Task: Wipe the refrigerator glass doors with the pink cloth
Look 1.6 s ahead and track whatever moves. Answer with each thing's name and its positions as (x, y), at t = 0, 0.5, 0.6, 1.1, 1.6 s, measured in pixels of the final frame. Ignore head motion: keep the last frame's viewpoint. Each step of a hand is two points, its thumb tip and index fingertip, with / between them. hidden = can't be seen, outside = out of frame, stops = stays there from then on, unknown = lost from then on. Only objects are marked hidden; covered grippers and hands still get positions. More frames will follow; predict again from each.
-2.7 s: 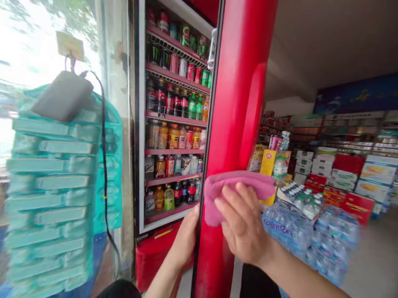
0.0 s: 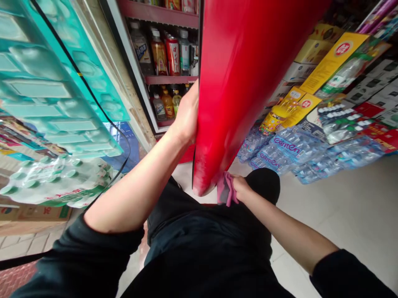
pink cloth: (226, 189) (271, 191) (284, 186) (319, 184) (331, 187)
red-framed glass refrigerator door: (233, 87) (313, 102) (317, 104) (338, 107) (329, 109)
left hand: (204, 72)/(208, 86) (370, 106)/(349, 121) (377, 112)/(358, 126) outside/(371, 133) outside/(382, 136)
right hand: (224, 175)/(224, 178) (262, 174)/(259, 178) (277, 168)/(271, 174) (318, 171)/(311, 171) (336, 176)/(330, 177)

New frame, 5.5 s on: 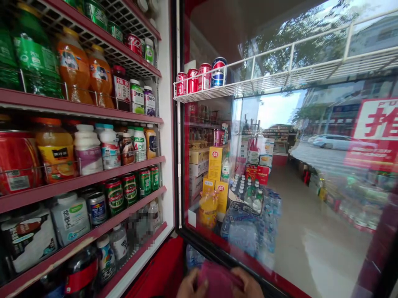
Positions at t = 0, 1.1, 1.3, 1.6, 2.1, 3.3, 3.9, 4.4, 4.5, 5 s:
pink cloth: (218, 280) (215, 154) (218, 155) (218, 156) (201, 151) (198, 149) (220, 151) (211, 150) (205, 150) (217, 150)
left hand: (212, 263)/(211, 266) (208, 154)/(208, 155) (213, 157)/(216, 155) (219, 168)/(218, 154) (203, 162)/(200, 149) (200, 159)/(197, 146) (221, 163)/(218, 149) (214, 161)/(209, 147) (209, 160)/(203, 146) (220, 161)/(216, 145)
right hand: (231, 274)/(226, 271) (221, 160)/(221, 160) (222, 164)/(222, 161) (222, 176)/(215, 161) (204, 170)/(198, 157) (202, 166)/(195, 153) (224, 169)/(221, 155) (215, 169)/(210, 155) (209, 168)/(205, 153) (220, 168)/(217, 153)

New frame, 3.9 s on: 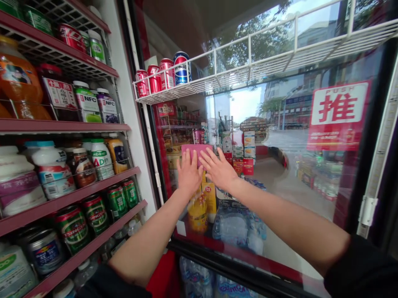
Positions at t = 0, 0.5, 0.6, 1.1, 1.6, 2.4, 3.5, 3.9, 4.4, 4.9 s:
pink cloth: (197, 155) (188, 155) (182, 155) (194, 153) (219, 152) (225, 155) (252, 153) (279, 151) (312, 153) (252, 154)
left hand: (201, 166)/(195, 152) (192, 166)/(185, 152) (187, 165)/(180, 152) (199, 165)/(192, 149) (224, 166)/(217, 148) (228, 168)/(222, 150) (258, 168)/(250, 148) (285, 168)/(278, 145) (312, 174)/(311, 148) (255, 173)/(252, 151)
right hand: (204, 173)/(198, 158) (195, 174)/(188, 159) (189, 173)/(183, 158) (201, 172)/(194, 157) (227, 175)/(218, 156) (232, 172)/(224, 155) (259, 175)/(254, 153) (284, 176)/(281, 150) (314, 174)/(311, 150) (257, 173)/(254, 152)

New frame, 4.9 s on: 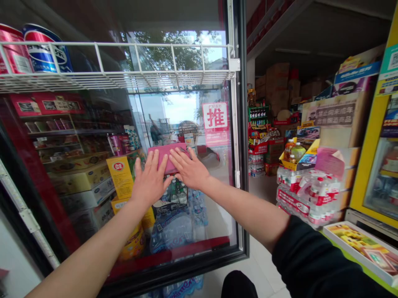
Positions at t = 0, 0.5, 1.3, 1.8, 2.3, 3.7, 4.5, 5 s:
pink cloth: (168, 157) (191, 154) (221, 155) (221, 186) (213, 157) (176, 156) (172, 199) (141, 162)
left hand: (173, 175)/(167, 155) (196, 173)/(191, 152) (222, 177)/(221, 156) (223, 205)/(221, 185) (211, 176)/(212, 156) (177, 180)/(174, 156) (174, 224)/(170, 199) (145, 188)/(137, 162)
right hand: (175, 174)/(169, 156) (197, 171)/(191, 152) (219, 174)/(220, 155) (223, 201)/(219, 185) (211, 174)/(212, 156) (174, 177)/(175, 156) (169, 222)/(170, 201) (140, 185)/(138, 163)

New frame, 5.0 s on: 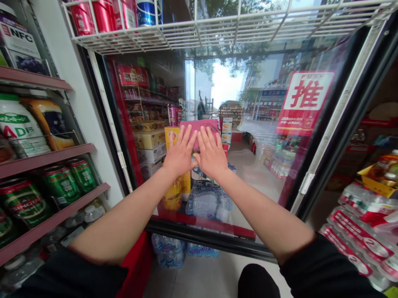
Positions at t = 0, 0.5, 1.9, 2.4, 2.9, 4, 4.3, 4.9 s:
pink cloth: (200, 133) (194, 163) (157, 166) (148, 168) (131, 143) (141, 173) (139, 170) (178, 172)
left hand: (197, 159)/(196, 133) (192, 186)/(192, 163) (157, 187)/(156, 165) (151, 192)/(146, 170) (129, 166)/(130, 143) (143, 173)/(132, 167) (144, 171)/(128, 165) (182, 177)/(174, 163)
right hand: (195, 156)/(198, 134) (191, 183)/(192, 164) (162, 186)/(154, 170) (154, 185)/(144, 173) (132, 160)/(125, 145) (162, 198)/(157, 186) (198, 231)/(193, 226) (195, 214)/(190, 210)

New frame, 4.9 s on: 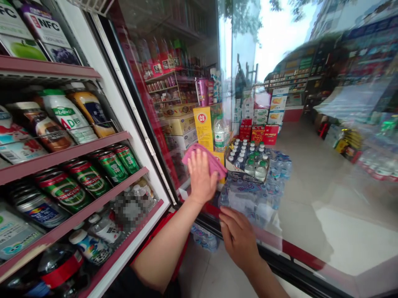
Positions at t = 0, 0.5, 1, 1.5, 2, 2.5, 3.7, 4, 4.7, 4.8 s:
pink cloth: (204, 162) (210, 163) (205, 151) (294, 174) outside outside outside outside (297, 122) outside
left hand: (210, 169)/(198, 152) (219, 172)/(207, 157) (216, 159)/(198, 143) (309, 197)/(313, 171) outside outside outside (268, 182)/(253, 160) (249, 160)/(235, 140) (250, 164)/(237, 145)
right hand: (225, 222)/(218, 215) (257, 214)/(266, 187) (306, 223)/(320, 201) (364, 273)/(363, 248) outside unknown

